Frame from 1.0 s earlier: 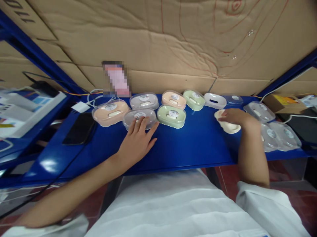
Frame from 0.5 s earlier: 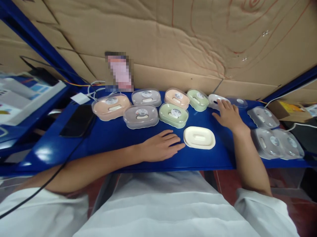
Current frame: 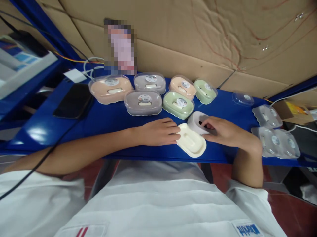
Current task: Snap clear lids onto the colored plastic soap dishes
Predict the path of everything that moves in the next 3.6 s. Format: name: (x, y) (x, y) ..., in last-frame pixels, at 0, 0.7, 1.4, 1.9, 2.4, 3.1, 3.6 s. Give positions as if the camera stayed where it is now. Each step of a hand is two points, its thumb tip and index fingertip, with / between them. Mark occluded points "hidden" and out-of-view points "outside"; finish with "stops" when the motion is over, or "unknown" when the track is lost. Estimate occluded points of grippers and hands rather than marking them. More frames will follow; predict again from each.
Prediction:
pale lavender slotted soap dish tray: (199, 122) (181, 125) (183, 127) (182, 129) (181, 130) (181, 130) (178, 127)
clear plastic lid with sticker: (243, 99) (243, 99) (224, 105) (213, 119) (182, 127) stops
left hand: (177, 141)/(174, 138) (172, 139)/(170, 132) (172, 137)/(172, 134) (171, 135)/(173, 134) (174, 140)/(182, 126) (174, 137)/(186, 118) (174, 135)/(185, 116)
right hand: (201, 136)/(201, 129) (181, 140)/(171, 130) (219, 114)/(223, 99) (215, 132)/(210, 113) (190, 140)/(176, 132) (188, 141)/(179, 124) (183, 136)/(173, 121)

